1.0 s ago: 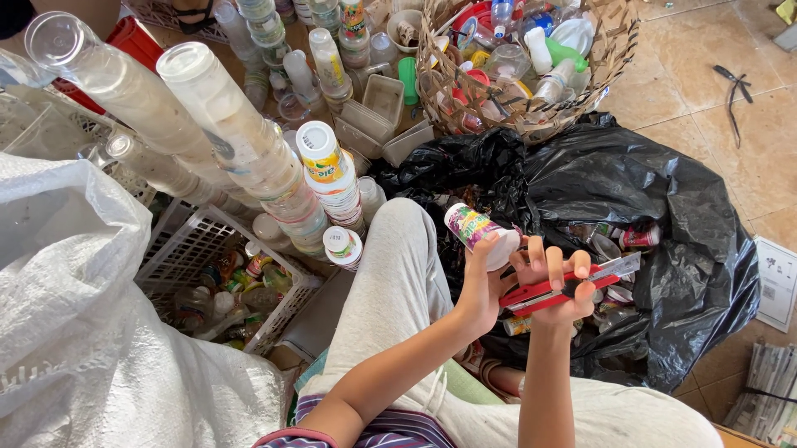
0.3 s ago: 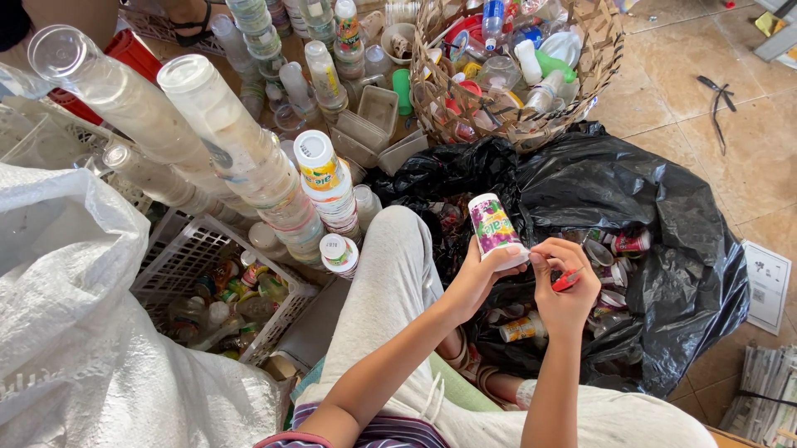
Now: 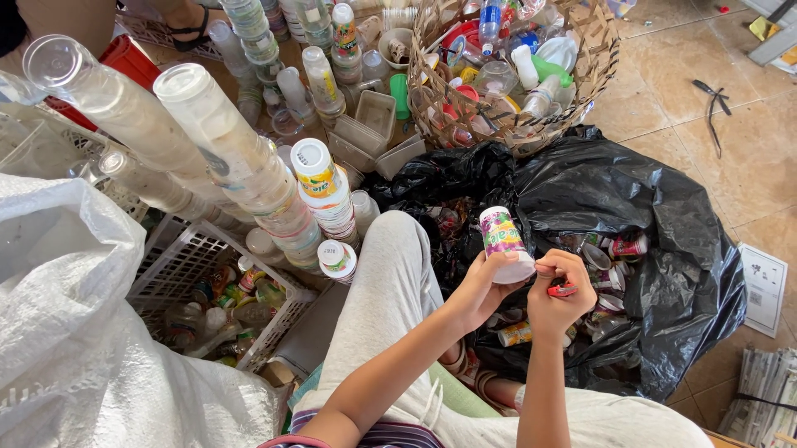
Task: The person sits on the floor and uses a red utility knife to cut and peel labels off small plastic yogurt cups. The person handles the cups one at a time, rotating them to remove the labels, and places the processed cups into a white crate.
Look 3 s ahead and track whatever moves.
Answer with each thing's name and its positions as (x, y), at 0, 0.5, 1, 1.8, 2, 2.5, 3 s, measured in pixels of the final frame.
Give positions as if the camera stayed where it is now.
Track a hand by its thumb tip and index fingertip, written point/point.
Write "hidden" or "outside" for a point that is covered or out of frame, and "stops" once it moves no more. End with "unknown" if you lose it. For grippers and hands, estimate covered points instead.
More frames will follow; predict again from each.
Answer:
small plastic cup with purple label: (504, 244) (493, 234) (485, 212) (507, 231) (512, 234) (503, 230) (507, 241)
red utility knife: (562, 289) (582, 268) (546, 280) (566, 307) (568, 301) (575, 291) (569, 273)
left hand: (517, 251)/(510, 248) (487, 221)/(504, 228) (487, 212)/(499, 203) (509, 206)/(525, 208) (520, 213)/(530, 214) (506, 206)/(513, 206) (508, 211)/(517, 217)
right hand: (546, 250)/(539, 266) (538, 245)/(548, 245) (524, 260)/(521, 265) (540, 278)/(551, 272) (544, 269)/(553, 270) (548, 259)/(557, 255) (550, 250)/(549, 253)

